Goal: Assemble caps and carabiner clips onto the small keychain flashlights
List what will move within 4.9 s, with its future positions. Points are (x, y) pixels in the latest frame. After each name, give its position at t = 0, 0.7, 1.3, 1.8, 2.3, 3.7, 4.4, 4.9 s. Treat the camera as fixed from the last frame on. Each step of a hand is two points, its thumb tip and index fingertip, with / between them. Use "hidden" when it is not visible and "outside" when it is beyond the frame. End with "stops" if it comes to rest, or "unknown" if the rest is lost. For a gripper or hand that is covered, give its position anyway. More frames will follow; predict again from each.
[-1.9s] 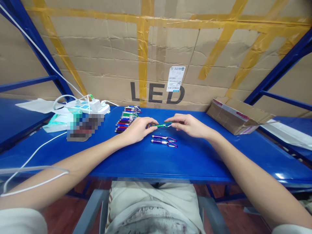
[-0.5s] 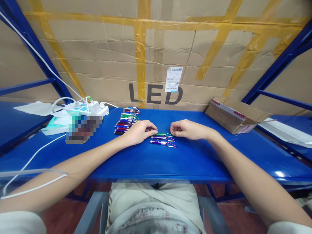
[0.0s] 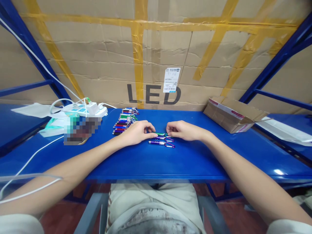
left hand: (158, 135)/(155, 133) (155, 133)/(154, 133) (151, 127)/(150, 129) (147, 128)/(150, 129) (148, 128)/(150, 128) (122, 117)/(123, 119) (129, 117)/(129, 119) (139, 125)/(142, 126)
right hand: (169, 135)/(169, 135) (163, 133)/(164, 135) (168, 125)/(168, 124) (169, 128)/(165, 122) (169, 128)/(166, 123) (171, 126)/(167, 124) (171, 126)/(167, 124) (171, 123)/(168, 123)

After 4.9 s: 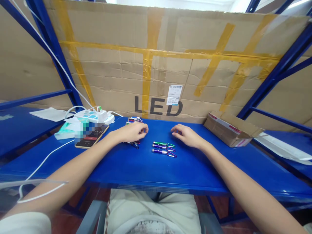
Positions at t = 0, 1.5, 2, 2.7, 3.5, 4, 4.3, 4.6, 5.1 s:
purple keychain flashlight: (164, 153) (157, 151) (172, 132) stops
left hand: (144, 134)/(146, 135) (151, 119)/(153, 122) (145, 113)/(155, 120) (144, 111)/(156, 119) stops
right hand: (173, 133)/(171, 133) (158, 152)/(159, 151) (171, 133)/(169, 134) stops

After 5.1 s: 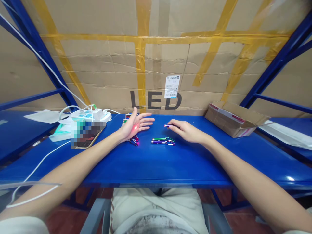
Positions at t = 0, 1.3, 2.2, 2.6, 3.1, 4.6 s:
purple keychain flashlight: (169, 126) (159, 131) (136, 132) (123, 144) (126, 141) (127, 142)
blue-violet keychain flashlight: (163, 142) (163, 142) (163, 142) (163, 142) (158, 143) (168, 126)
left hand: (137, 106)/(153, 114) (158, 132)/(156, 132) (138, 135)/(138, 134) (125, 144)/(124, 145) (126, 141)/(123, 141) (137, 105)/(147, 112)
right hand: (169, 127)/(165, 128) (161, 133)/(160, 135) (163, 132)/(162, 136) (162, 134)/(162, 137) (160, 144)/(161, 142) (166, 128)/(169, 133)

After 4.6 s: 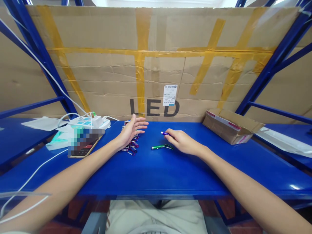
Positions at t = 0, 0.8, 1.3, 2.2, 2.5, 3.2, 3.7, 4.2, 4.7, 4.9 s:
blue-violet keychain flashlight: (166, 133) (166, 135) (166, 135) (166, 135) (165, 135) (160, 140) (156, 138) (125, 154) (124, 154) (124, 152)
left hand: (137, 112)/(146, 119) (134, 111)/(149, 121) (133, 111)/(148, 120) (133, 111)/(149, 121) (133, 111)/(149, 121) (158, 140)/(157, 138) (156, 140)/(154, 138) (125, 154)/(126, 153) (123, 154)/(124, 153) (123, 153)/(123, 151)
right hand: (165, 136)/(167, 140) (165, 137)/(166, 142) (165, 137)/(166, 141) (165, 137)/(166, 140) (164, 138)/(165, 141) (159, 143)/(160, 145) (160, 140)/(160, 143) (157, 147)/(155, 145) (158, 146)/(158, 147) (159, 142)/(159, 144)

